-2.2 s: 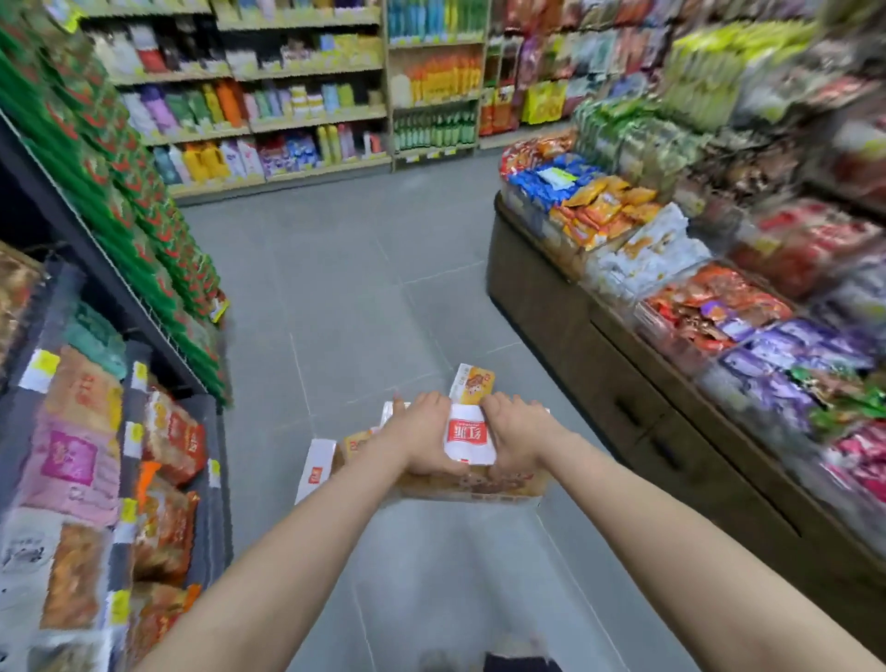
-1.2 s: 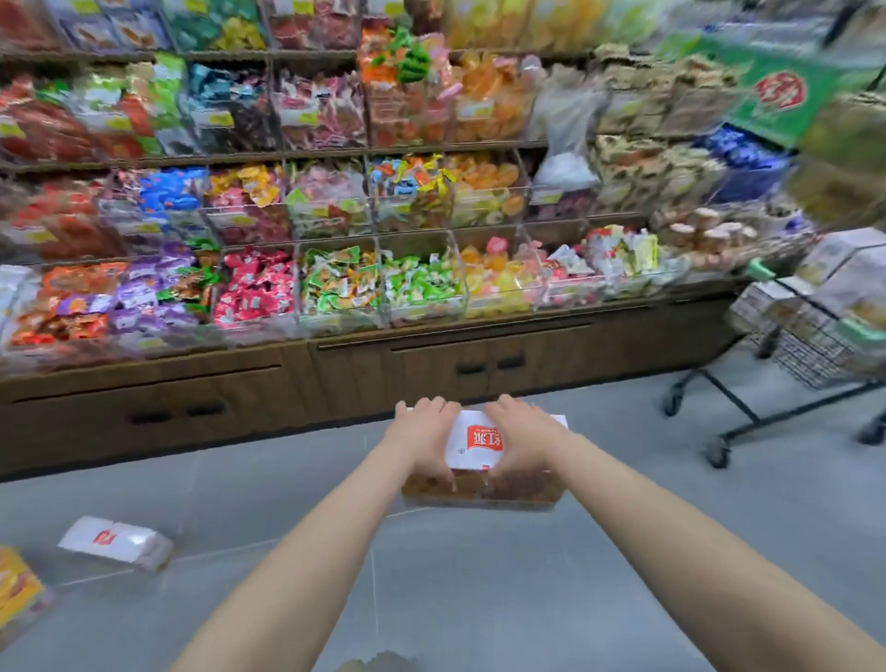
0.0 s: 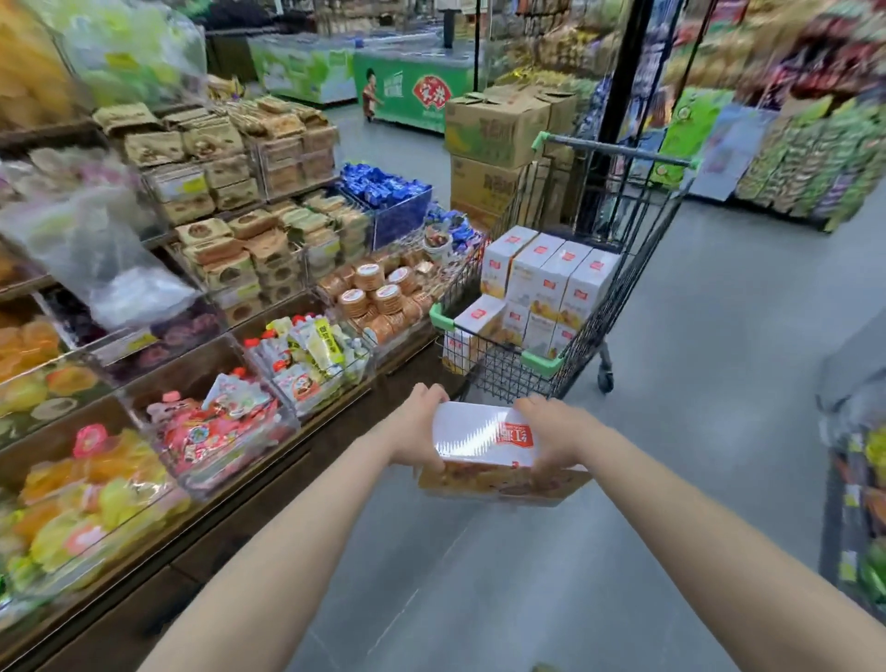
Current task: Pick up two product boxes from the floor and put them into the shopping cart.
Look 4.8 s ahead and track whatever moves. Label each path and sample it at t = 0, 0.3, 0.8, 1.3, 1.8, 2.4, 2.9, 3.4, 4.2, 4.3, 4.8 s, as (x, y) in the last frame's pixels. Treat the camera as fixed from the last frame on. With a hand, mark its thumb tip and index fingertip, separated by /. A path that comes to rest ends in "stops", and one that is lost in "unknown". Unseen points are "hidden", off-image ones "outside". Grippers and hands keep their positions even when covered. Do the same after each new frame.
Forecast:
white and yellow snack box with red logo: (493, 452) (565, 360) (553, 260) (530, 273) (514, 293) (506, 315) (525, 291) hidden hidden hidden hidden
left hand: (447, 465)/(449, 406) (522, 374)/(513, 327) (483, 285)/(462, 264) (476, 310)/(453, 300) (478, 319)/(454, 317) (480, 327)/(453, 318) (483, 333)/(465, 346) (478, 495)/(461, 530) outside outside unknown
right hand: (521, 466)/(511, 406) (581, 373)/(568, 333) (572, 267)/(556, 234) (539, 281)/(517, 263) (525, 304)/(497, 291) (515, 322)/(495, 310) (479, 293)/(464, 293) (443, 406)/(422, 410) outside outside outside

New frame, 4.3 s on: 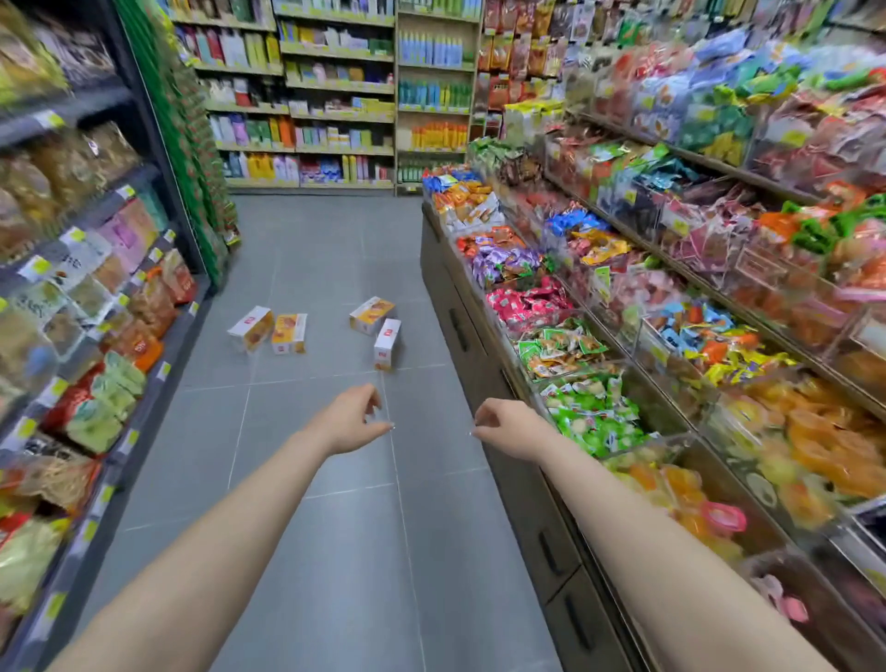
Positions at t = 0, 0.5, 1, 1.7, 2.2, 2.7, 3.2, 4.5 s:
white and yellow snack box with red logo: (388, 342) (388, 342) (388, 342) (388, 342) (388, 342) (388, 342) (388, 339) (388, 266)
left hand: (390, 421)/(376, 409) (349, 315)/(343, 306) (342, 247)/(339, 244) (359, 222)/(359, 221) (372, 228)/(375, 229) (378, 297)/(386, 297) (375, 309)/(384, 307) (377, 241)/(395, 243)
right hand: (472, 429)/(478, 420) (406, 312)/(412, 311) (395, 261)/(400, 263) (401, 227)/(406, 231) (401, 242)/(411, 248) (380, 312)/(397, 315) (377, 331)/(400, 328) (367, 256)/(400, 253)

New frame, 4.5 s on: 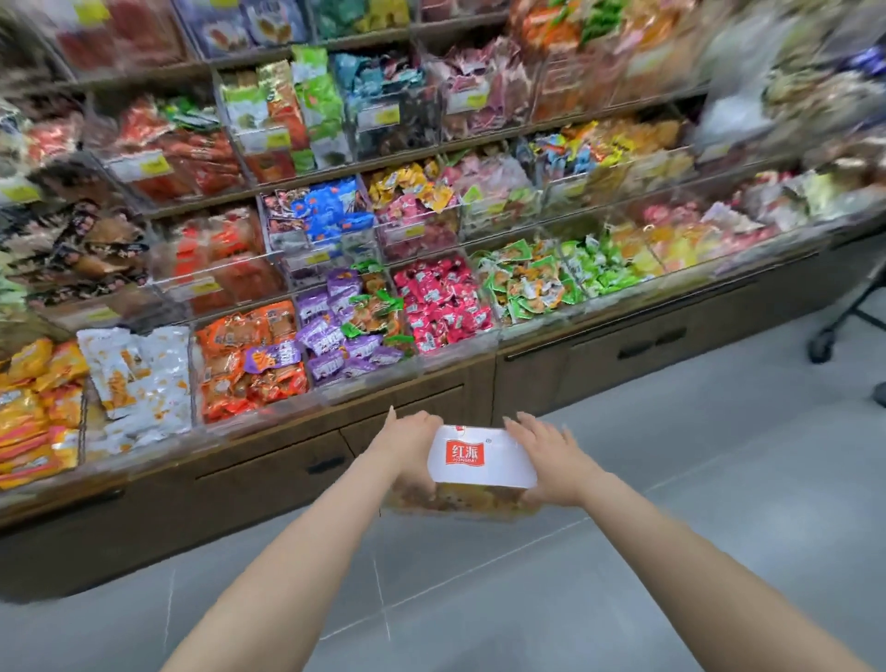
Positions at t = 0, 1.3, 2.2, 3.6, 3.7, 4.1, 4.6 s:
white and yellow snack box with red logo: (468, 471) (876, 323) outside outside outside outside outside
left hand: (432, 491)/(438, 444) (859, 305)/outside outside outside outside outside outside
right hand: (511, 493)/(505, 412) outside outside outside outside outside outside

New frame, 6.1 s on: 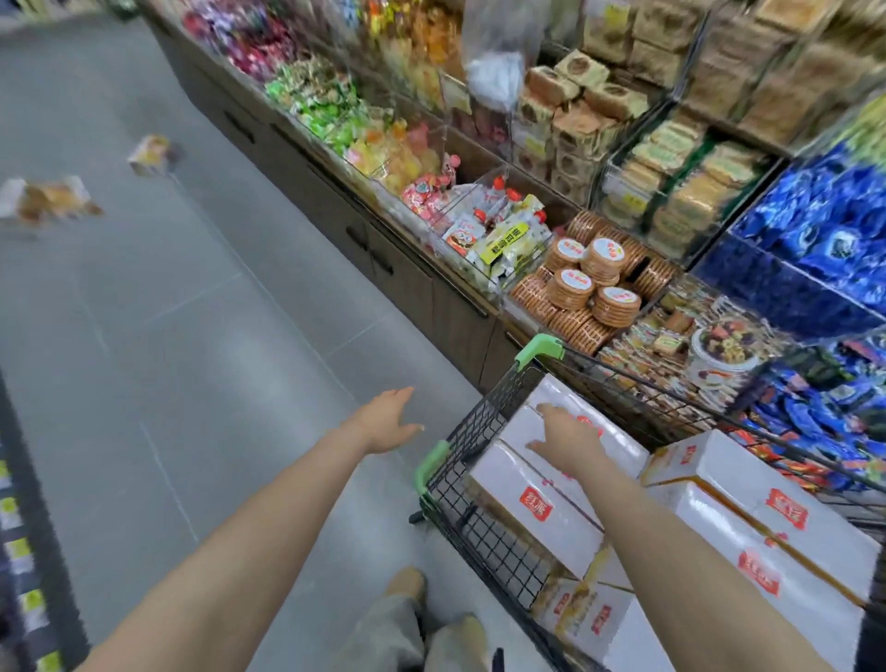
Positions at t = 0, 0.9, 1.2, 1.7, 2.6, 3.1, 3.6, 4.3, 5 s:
left hand: (421, 423)/(410, 381) (41, 236)/(38, 231) (33, 179)/(30, 176) (57, 84)/(38, 70) (2, 34)/outside outside outside (59, 52)/(55, 58) (144, 151)/(127, 160)
right hand: (527, 440)/(538, 404) (153, 208)/(166, 196) (127, 153)/(135, 142) (93, 64)/(92, 56) (43, 19)/(49, 17) outside outside (92, 29)/(99, 34) (149, 140)/(160, 142)

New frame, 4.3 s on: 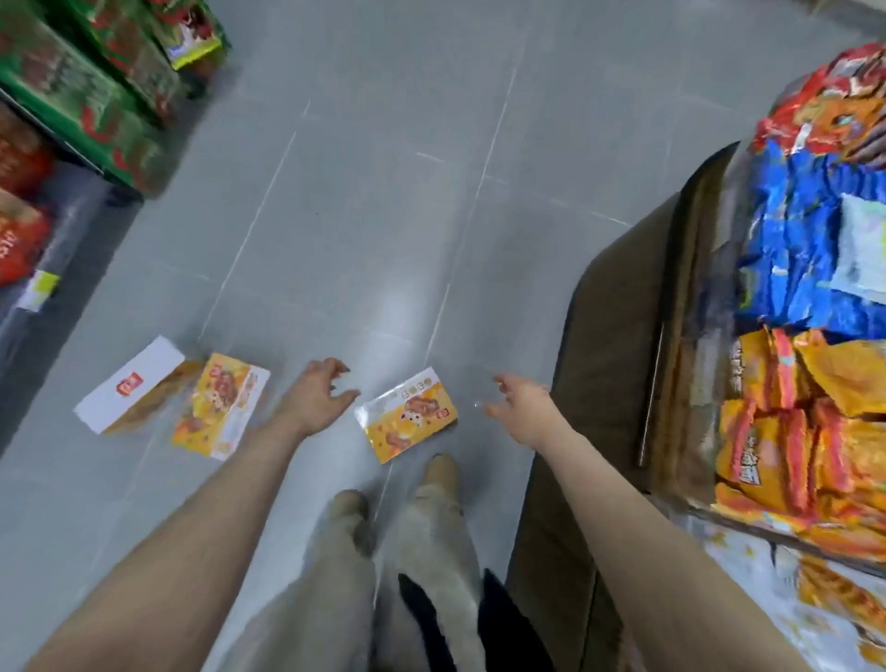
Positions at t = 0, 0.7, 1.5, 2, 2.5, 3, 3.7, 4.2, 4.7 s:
white and yellow snack box with red logo: (407, 414) (404, 414) (347, 369) (317, 347) (278, 410) (207, 374) outside outside outside
left hand: (354, 394)/(344, 375) (386, 431)/(356, 405) (293, 391)/(260, 365) (266, 349)/(197, 269) (249, 421)/(84, 229) (142, 474)/(106, 359) outside outside unknown
right hand: (479, 402)/(493, 376) (414, 410)/(437, 392) (376, 376)/(399, 352) (326, 390)/(375, 342) (301, 399)/(244, 293) (290, 374)/(248, 240) outside outside unknown

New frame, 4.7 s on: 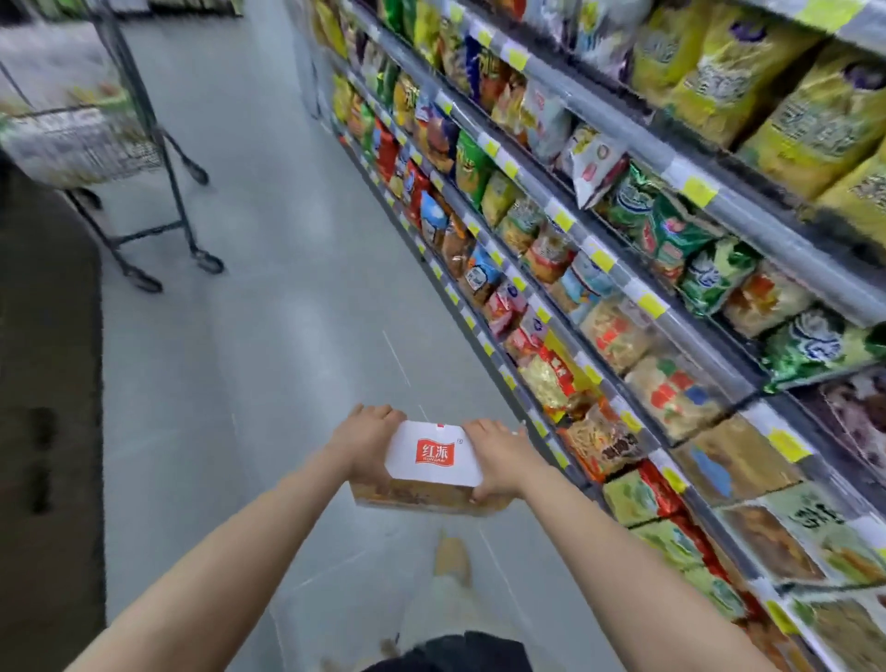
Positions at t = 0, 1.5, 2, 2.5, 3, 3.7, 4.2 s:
white and yellow snack box with red logo: (432, 467) (244, 76) (151, 14) outside outside outside outside
left hand: (397, 479)/(405, 419) (183, 102)/(161, 99) (131, 73)/(91, 60) (52, 77)/(2, 74) (22, 103)/outside (15, 115)/outside (16, 117)/outside
right hand: (474, 495)/(464, 426) (255, 70)/(230, 49) (162, 8)/outside outside outside outside outside

